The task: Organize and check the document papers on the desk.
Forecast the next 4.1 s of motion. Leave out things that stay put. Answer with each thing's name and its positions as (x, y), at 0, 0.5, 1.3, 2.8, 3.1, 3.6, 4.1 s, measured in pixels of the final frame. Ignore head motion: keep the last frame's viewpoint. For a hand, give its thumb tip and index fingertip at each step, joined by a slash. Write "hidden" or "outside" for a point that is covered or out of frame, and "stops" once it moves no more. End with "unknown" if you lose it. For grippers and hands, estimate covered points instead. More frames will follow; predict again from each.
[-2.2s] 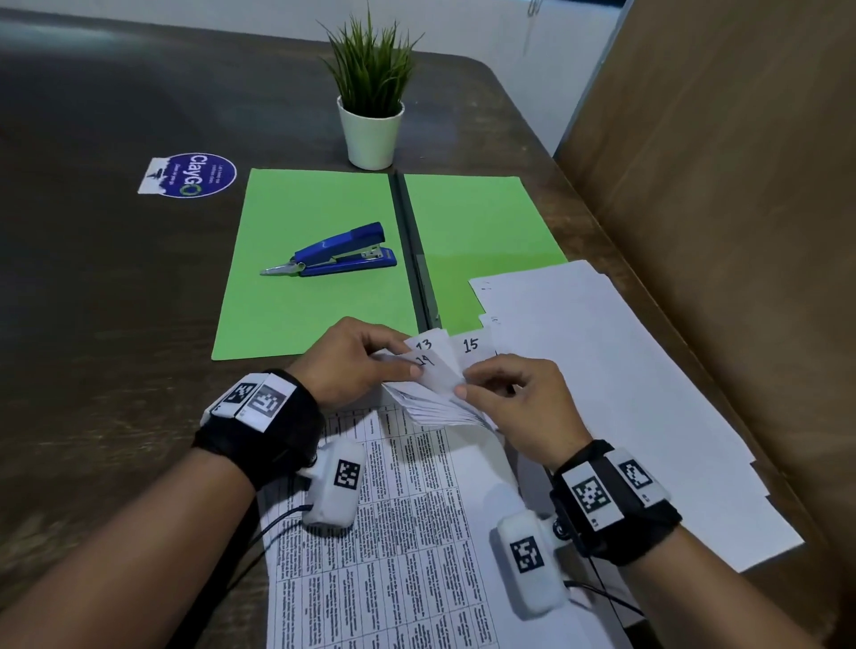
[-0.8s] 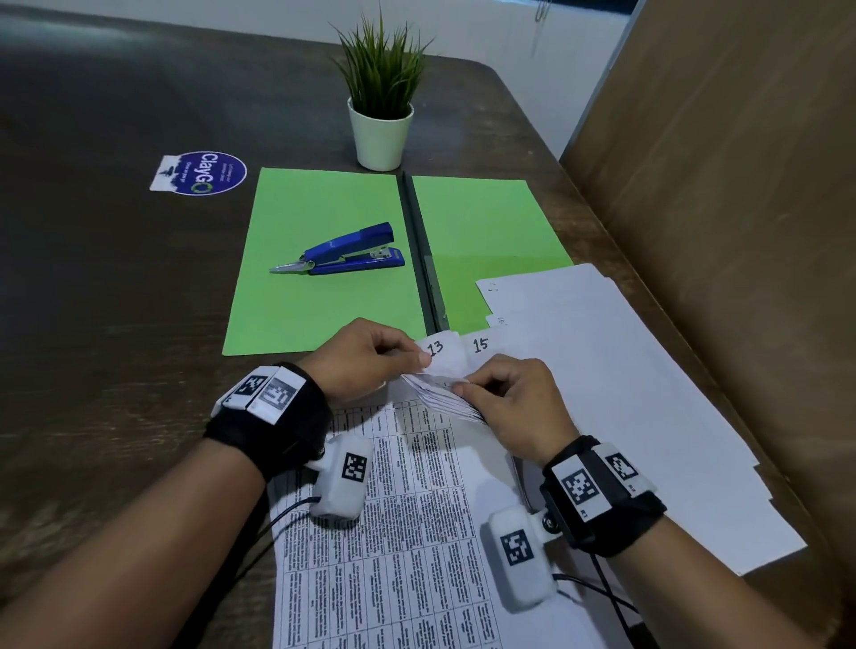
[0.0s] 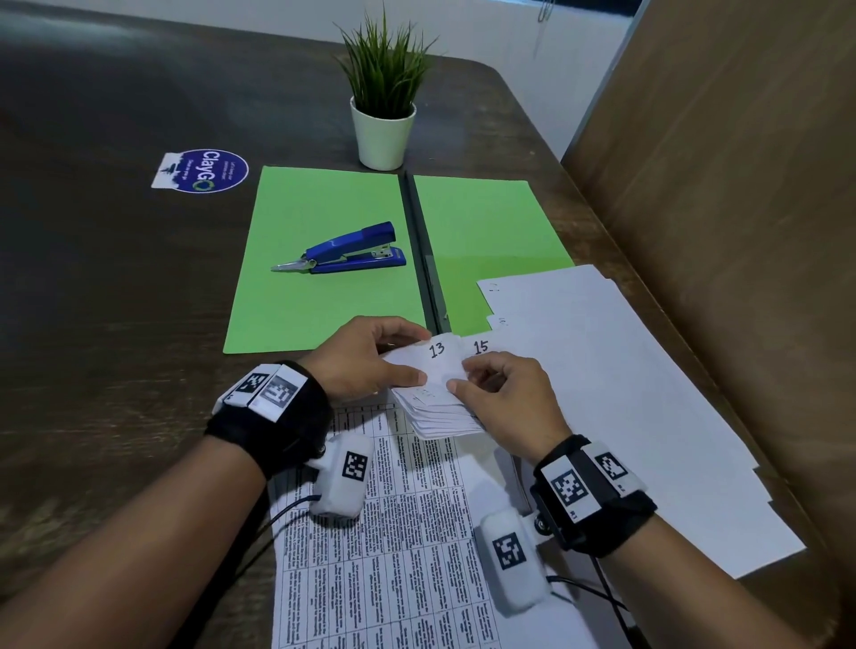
printed sheet numbered 4: hidden (446, 353) (441, 356) (440, 354) (486, 397) (550, 408) (676, 332)
left hand: (422, 381)/(429, 342) (432, 337)/(417, 377) (425, 371)/(427, 345) (418, 369)/(415, 377) (412, 372)/(401, 380) (414, 373)/(397, 379) (416, 372)/(418, 376)
right hand: (449, 379)/(457, 367) (468, 352)/(469, 367) (452, 372)/(464, 377) (467, 375)/(492, 410) (504, 356)/(534, 392) (607, 353)/(632, 389) (689, 243)/(711, 271)

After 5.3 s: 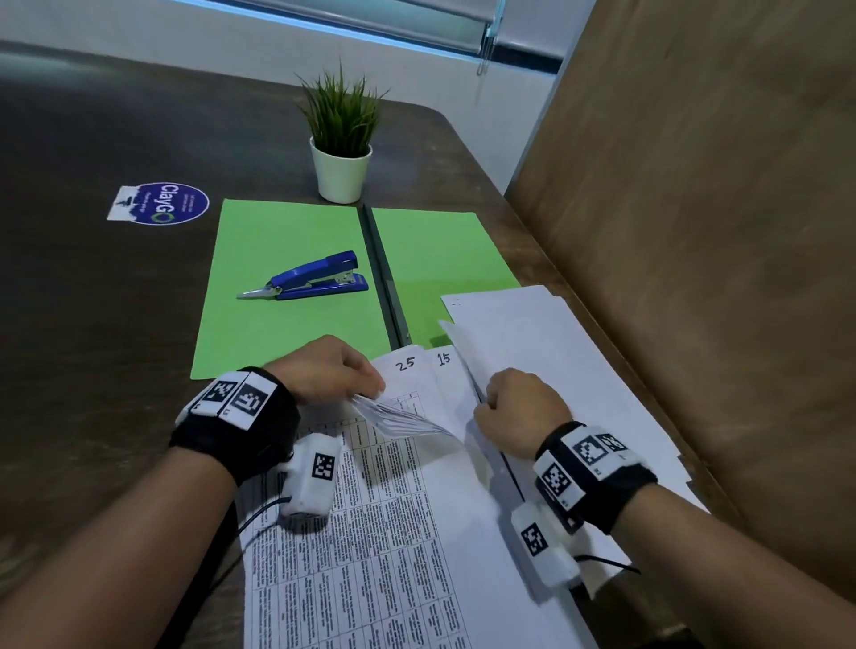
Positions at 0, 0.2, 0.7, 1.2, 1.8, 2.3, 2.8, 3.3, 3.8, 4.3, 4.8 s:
stack of printed numbered pages: (384, 525) (381, 522) (381, 523) (381, 521) (378, 523) (378, 524) (392, 536) (387, 546) (387, 550) (388, 543) (388, 541)
printed sheet numbered 4: (568, 408) (574, 402) (581, 399) stops
left hand: (376, 390)/(383, 390) (374, 390)/(380, 389) (376, 391)/(380, 388) (383, 394)/(385, 394) (379, 396)/(386, 365) (380, 399)/(388, 360) (429, 379)/(411, 404) (399, 404)/(404, 371) (400, 398)/(409, 386) (407, 377)/(400, 402) (406, 397)/(405, 378)
right hand: (492, 410)/(502, 421) (490, 386)/(502, 395) (500, 389)/(503, 375) (462, 380)/(466, 374) (432, 418)/(443, 414) (419, 412)/(430, 409) (447, 415)/(447, 438) (448, 435)/(449, 405) (450, 432)/(445, 402) (461, 400)/(446, 425) (429, 398)/(449, 401)

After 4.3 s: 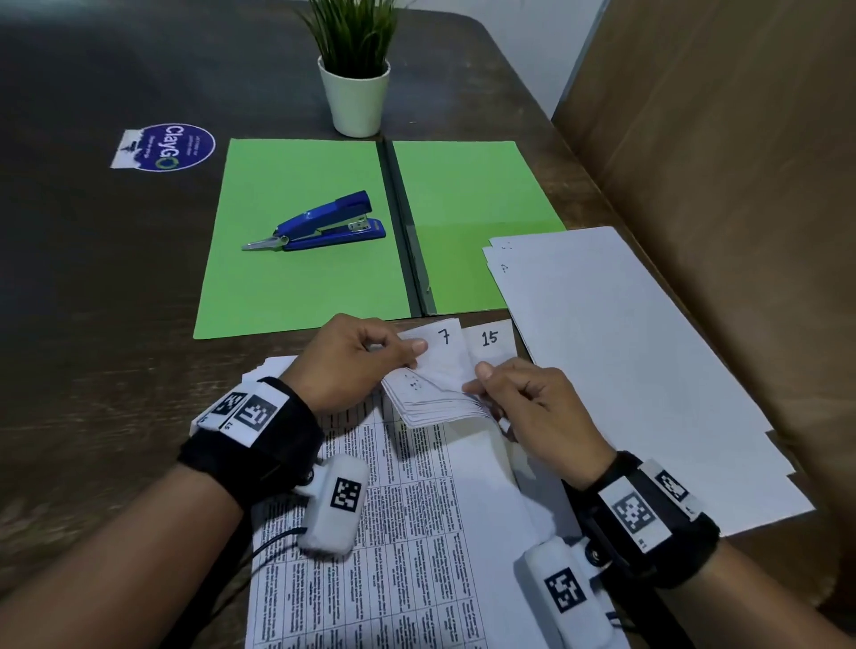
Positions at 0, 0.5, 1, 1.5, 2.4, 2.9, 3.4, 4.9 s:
left hand: (422, 339)/(415, 367) (423, 361)/(421, 339) (428, 359)/(417, 354) (421, 358)/(422, 331) (418, 357)/(411, 346) (407, 335)/(392, 338) (414, 312)/(398, 361) (421, 342)/(420, 346)
right hand: (485, 366)/(468, 393) (449, 362)/(472, 366) (438, 366)/(445, 384) (461, 389)/(459, 360) (457, 394)/(456, 373) (499, 350)/(515, 348) (471, 378)/(489, 384) (479, 355)/(479, 341)

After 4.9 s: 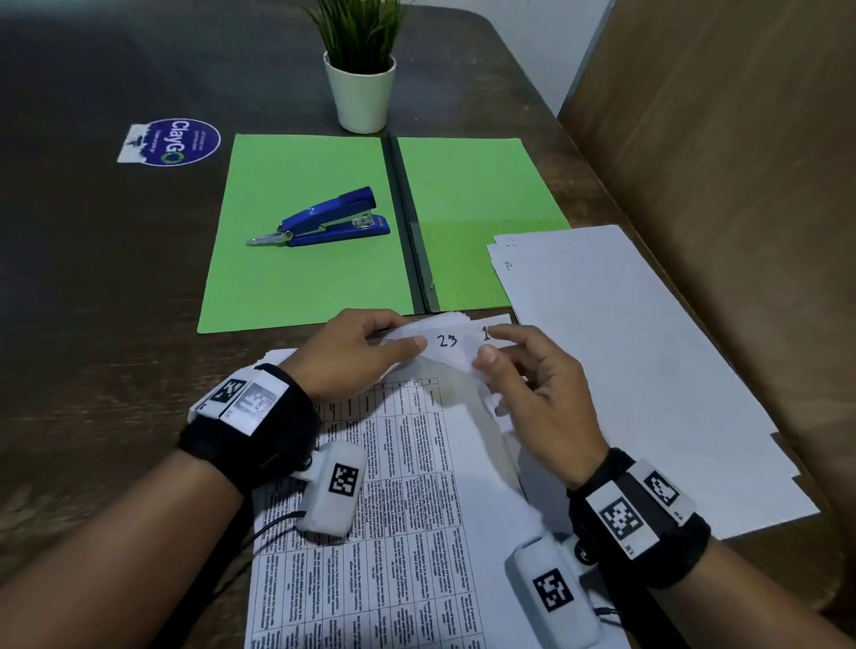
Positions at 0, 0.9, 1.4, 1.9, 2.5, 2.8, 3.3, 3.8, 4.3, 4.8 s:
left hand: (424, 338)/(422, 342) (419, 337)/(420, 348) (421, 350)/(423, 339) (421, 356)/(423, 342) (418, 364)/(423, 342) (425, 329)/(426, 342) (410, 369)/(422, 340) (419, 364)/(426, 342) (417, 349)/(421, 343) (414, 367)/(425, 343)
right hand: (481, 352)/(482, 338) (469, 371)/(460, 360) (460, 382)/(478, 374) (471, 358)/(474, 346) (467, 378)/(470, 392) (469, 377)/(464, 383) (467, 375)/(474, 385) (488, 374)/(465, 361) (469, 373)/(458, 355) (465, 376)/(457, 366)

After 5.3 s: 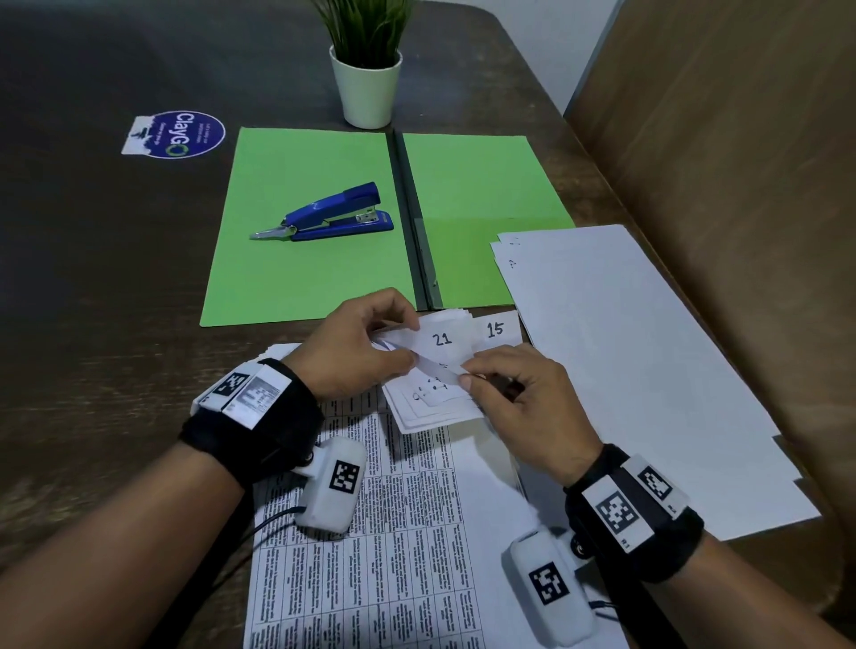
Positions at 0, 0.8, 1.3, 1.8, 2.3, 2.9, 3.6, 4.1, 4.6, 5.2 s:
printed sheet numbered 5: hidden hidden hidden (443, 346) (436, 344) (438, 346) (435, 346) (435, 348) (511, 396) (835, 220)
left hand: (413, 360)/(418, 331) (412, 369)/(425, 365) (412, 370)/(421, 364) (421, 365)/(424, 332) (421, 363)/(427, 325) (420, 363)/(425, 323) (418, 363)/(421, 325) (411, 360)/(412, 360) (404, 358)/(409, 356) (416, 302)/(406, 339)
right hand: (468, 379)/(459, 371) (470, 368)/(475, 363) (472, 368)/(478, 377) (442, 360)/(467, 334) (455, 346)/(471, 327) (466, 340)/(472, 341) (466, 346)/(467, 345) (466, 343)/(470, 372) (547, 350)/(558, 380) outside

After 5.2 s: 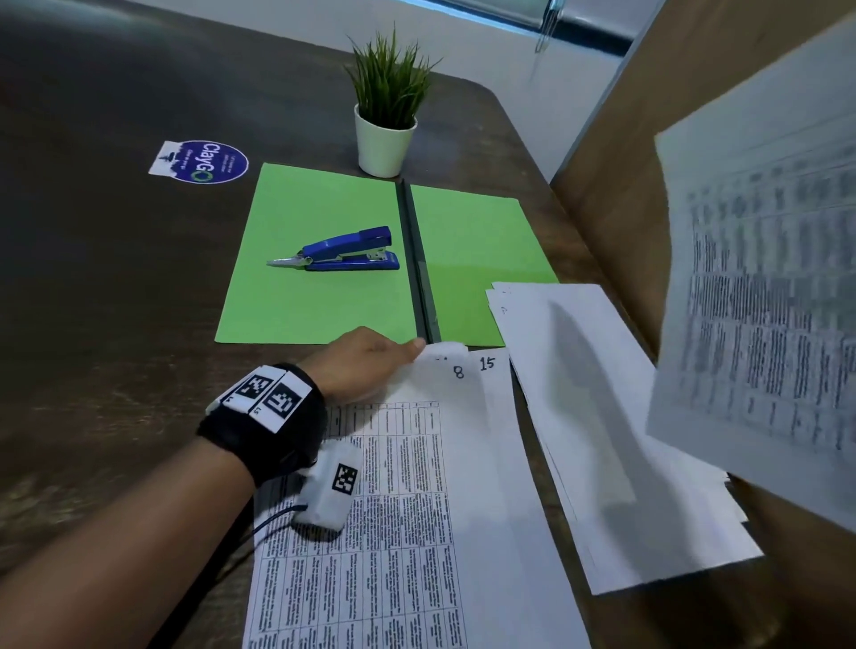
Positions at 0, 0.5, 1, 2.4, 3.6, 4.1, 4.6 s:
printed sheet numbered 5: (769, 301) (613, 404) (612, 412) stops
left hand: (424, 337)/(409, 370) (427, 357)/(412, 383) (423, 341)/(388, 384) (425, 346)/(396, 390) (423, 373)/(414, 381) (425, 370)/(415, 381) (415, 384)/(415, 378)
right hand: (819, 173)/(840, 220) (512, 365)/(528, 381) (473, 400)/(478, 374) (463, 392)/(492, 420) (462, 410)/(485, 373) (446, 421)/(473, 359) (464, 393)/(474, 390)

